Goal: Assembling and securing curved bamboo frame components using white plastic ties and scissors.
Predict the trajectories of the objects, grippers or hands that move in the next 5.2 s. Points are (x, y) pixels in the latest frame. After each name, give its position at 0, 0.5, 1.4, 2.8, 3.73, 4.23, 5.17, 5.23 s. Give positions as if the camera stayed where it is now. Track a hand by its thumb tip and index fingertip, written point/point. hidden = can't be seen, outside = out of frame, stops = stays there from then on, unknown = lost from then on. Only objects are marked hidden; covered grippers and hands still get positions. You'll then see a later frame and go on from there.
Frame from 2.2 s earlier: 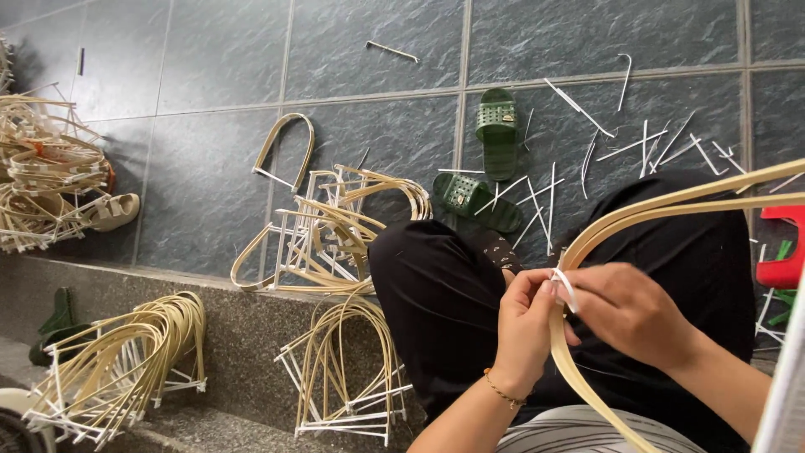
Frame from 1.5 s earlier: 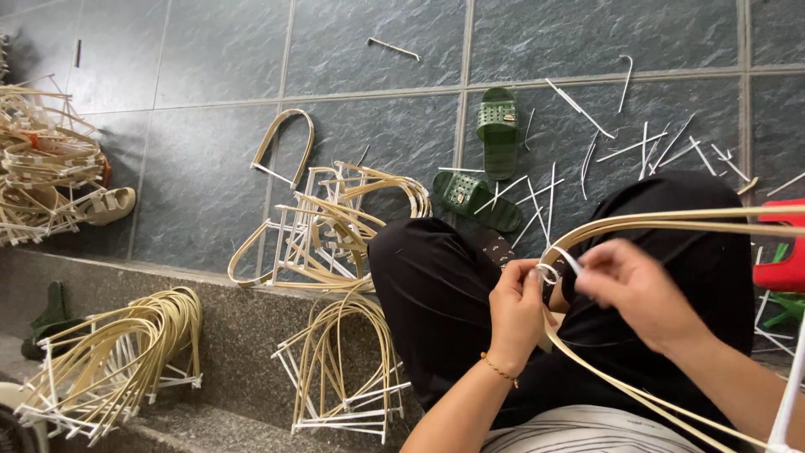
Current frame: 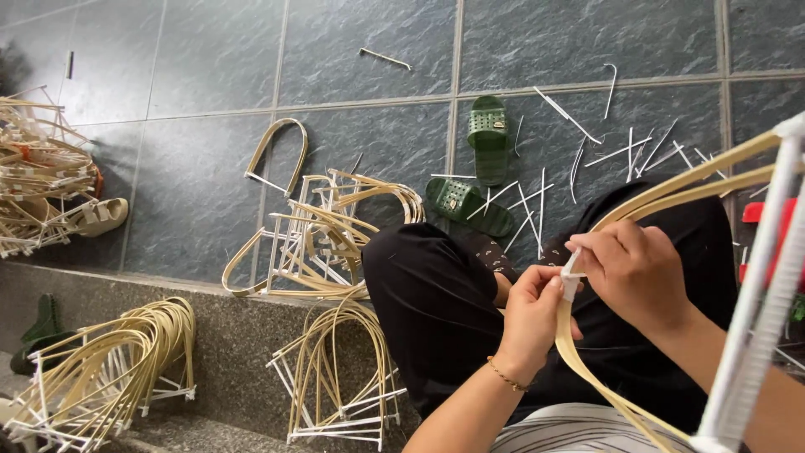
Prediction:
curved bamboo frame with white crossbars: (616, 216) (589, 222) (576, 281) (613, 281) (614, 256) (593, 259) (551, 265) (547, 271)
short white plastic tie: (570, 267) (566, 263) (669, 273) (697, 314) (677, 298) hidden hidden hidden
long white plastic tie: hidden hidden hidden hidden hidden hidden outside (796, 186)
green-handled scissors: hidden hidden hidden outside (710, 383) (677, 413) hidden hidden
left hand: (557, 276)/(567, 277) (549, 273)/(555, 273) (578, 280)/(610, 298) (595, 269)/(634, 268) (603, 298)/(612, 290) unknown
right hand: (571, 260)/(575, 245) (587, 263)/(606, 250) (667, 270)/(664, 242) outside/(722, 428) (691, 404)/(722, 360) (710, 396)/(713, 389) (690, 254)/(680, 247) (648, 245)/(641, 237)

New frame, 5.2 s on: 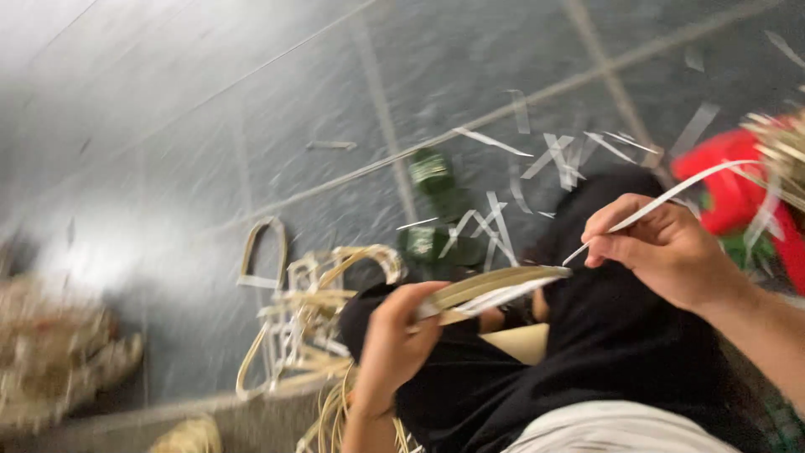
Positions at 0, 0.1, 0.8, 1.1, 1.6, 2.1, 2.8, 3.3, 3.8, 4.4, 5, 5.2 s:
curved bamboo frame with white crossbars: (491, 287) (492, 292) (480, 302) (475, 303) (472, 311) (472, 311) (481, 317) (496, 312) (483, 307) (491, 308) (476, 325) (483, 315)
long white plastic tie: (698, 177) (658, 166) (580, 302) (571, 304) (444, 207) (445, 266) (535, 263) (508, 253) (448, 290) (468, 194) (515, 348) (469, 206)
left hand: (439, 316)/(444, 287) (442, 319)/(444, 292) (457, 320)/(453, 307) (460, 331)/(449, 305) (464, 339)/(458, 312) (456, 331)/(452, 309) (468, 345)/(456, 316) (460, 351)/(457, 323) (458, 341)/(452, 322) (463, 350)/(459, 320) (466, 353)/(458, 329) (468, 352)/(457, 317)
right hand: (601, 246)/(591, 241) (565, 247)/(558, 241) (478, 338)/(481, 335) (469, 331)/(469, 330) (456, 293)/(463, 292) (471, 304)/(477, 300) (443, 286)/(461, 298) (459, 257)/(467, 257) (483, 365)/(468, 361) (466, 270)/(475, 279) (454, 319)/(461, 315) (452, 297)/(474, 311)

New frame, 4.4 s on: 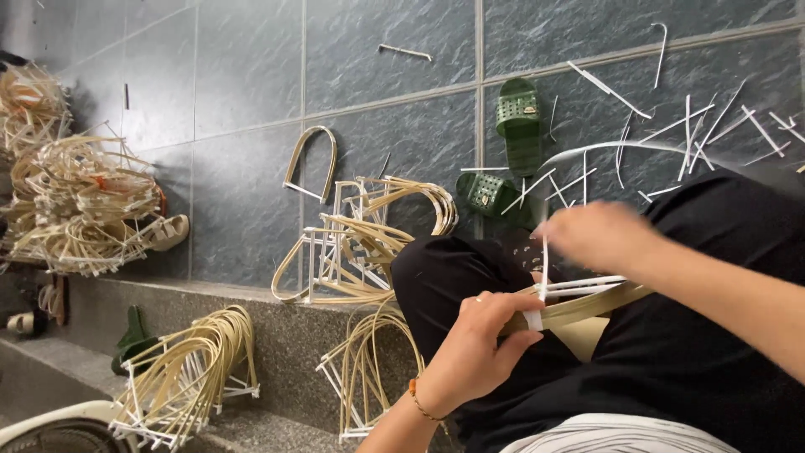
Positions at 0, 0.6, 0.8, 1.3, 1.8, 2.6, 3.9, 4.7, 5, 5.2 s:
curved bamboo frame with white crossbars: (581, 302) (555, 315) (571, 308) (495, 357) (490, 249) (550, 255) (533, 256) (548, 222) (456, 250) (469, 257)
long white plastic tie: (566, 157) (604, 353) (570, 174) (487, 221) (670, 224) (681, 193) (669, 198) (602, 349) (644, 322) (648, 393)
left hand: (535, 339)/(538, 306) (538, 342)/(533, 315) (543, 343)/(539, 304) (446, 248)/(462, 252) (495, 274)/(513, 271) (536, 289)/(555, 290) (541, 290)/(559, 293) (510, 259)/(528, 259) (496, 245)/(513, 242) (530, 249)/(546, 248)
right hand: (542, 245)/(549, 256) (534, 305)/(540, 301) (525, 274)/(546, 293) (674, 154)/(654, 154) (580, 258)/(568, 260) (569, 274)/(569, 268) (563, 283)/(560, 265) (582, 329)/(564, 313) (573, 330)/(566, 298) (560, 330)/(550, 307)

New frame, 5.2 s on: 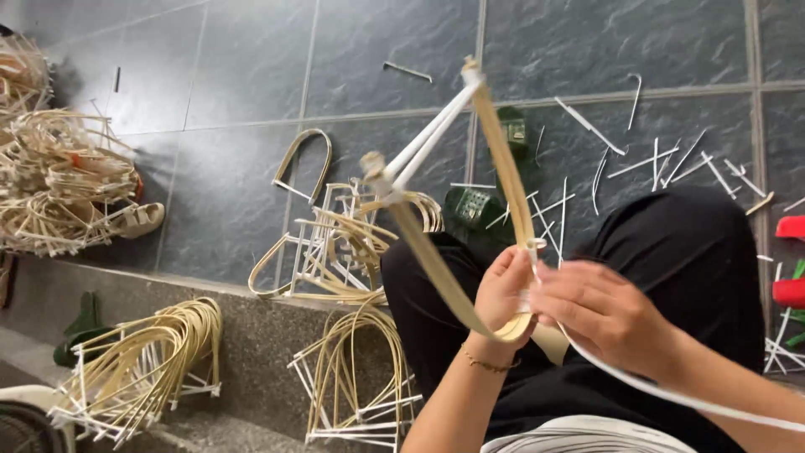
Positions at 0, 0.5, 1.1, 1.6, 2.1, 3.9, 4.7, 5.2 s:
curved bamboo frame with white crossbars: (459, 252) (488, 262) (495, 270) (504, 277) (511, 283) (610, 279) (548, 267) (551, 264)
long white plastic tie: (623, 375) (657, 352) (641, 356) (615, 385) (602, 367) (801, 167) (519, 180) (629, 118)
green-handled scissors: hidden hidden (804, 397) (674, 402) (681, 390) hidden hidden hidden
left hand: (517, 247)/(532, 248) (519, 240)/(537, 229) (534, 271)/(548, 250) (543, 287)/(571, 260) (549, 288)/(581, 263) (529, 289)/(518, 275) (514, 256)/(520, 272) (529, 272)/(526, 271)
right hand: (544, 317)/(538, 294) (759, 412)/(784, 405) (797, 442)/(770, 403) (721, 416)/(672, 424) (733, 391)/(672, 417) outside (554, 232)/(546, 223) (583, 246)/(578, 237)

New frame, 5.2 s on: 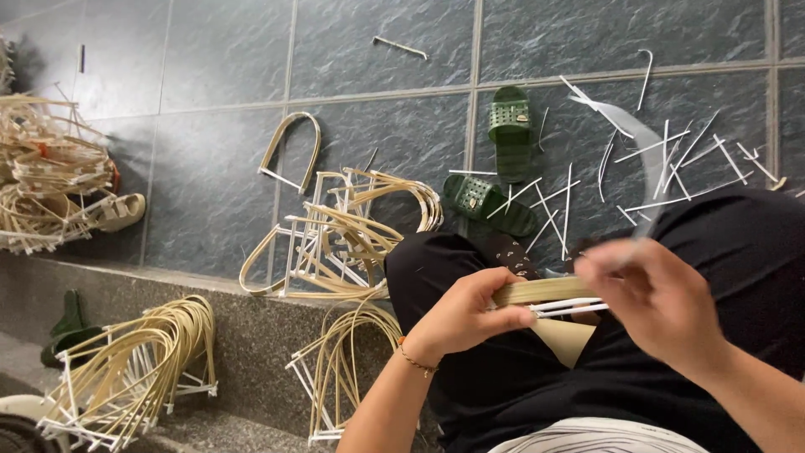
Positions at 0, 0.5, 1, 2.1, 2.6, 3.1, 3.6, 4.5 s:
curved bamboo frame with white crossbars: (551, 294) (563, 296) (561, 297) (546, 311) (542, 297) (526, 313) (567, 312) (544, 301)
long white plastic tie: (642, 145) (568, 369) (560, 372) (557, 364) (557, 309) (562, 355) (516, 211) (530, 344)
left hand: (528, 303)/(525, 299) (531, 323)/(526, 294) (528, 315)/(527, 283) (528, 325)/(524, 317) (520, 302)/(525, 297) (531, 324)/(528, 301) (531, 334)/(533, 302) (519, 302)/(523, 302)
right hand: (586, 280)/(581, 269) (560, 351)/(572, 351) (547, 339)/(552, 334) (560, 319)/(556, 322) (557, 321)/(548, 300) (546, 330)/(547, 325) (518, 271)/(544, 297) (545, 292)/(559, 311)

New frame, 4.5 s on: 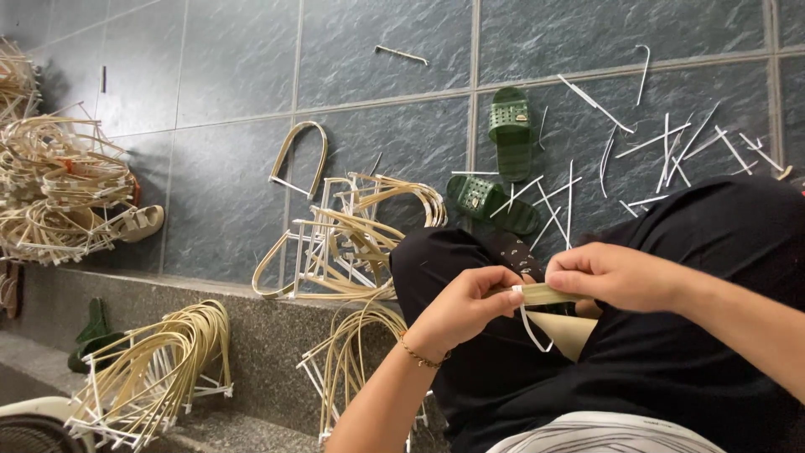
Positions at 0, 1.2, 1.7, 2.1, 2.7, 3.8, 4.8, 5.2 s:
curved bamboo frame with white crossbars: (547, 294) (561, 309) (547, 302) (573, 296) (572, 305) (500, 240) (515, 247) (511, 246)
long white plastic tie: (535, 337) (517, 187) (529, 308) (574, 372) (502, 228) (537, 239) (532, 278) (539, 246)
left hand: (522, 296)/(527, 296) (540, 335)/(536, 311) (528, 322)/(531, 293) (536, 319)/(535, 299) (536, 331)/(542, 297) (506, 278)/(525, 277) (523, 288)/(537, 299) (517, 280)/(532, 286)
right hand: (547, 285)/(563, 304) (535, 266)/(542, 277) (564, 295)/(561, 289) (557, 368)/(556, 352) (521, 282)/(543, 297) (558, 271)/(539, 266) (529, 263)/(534, 256) (529, 274)/(534, 268)

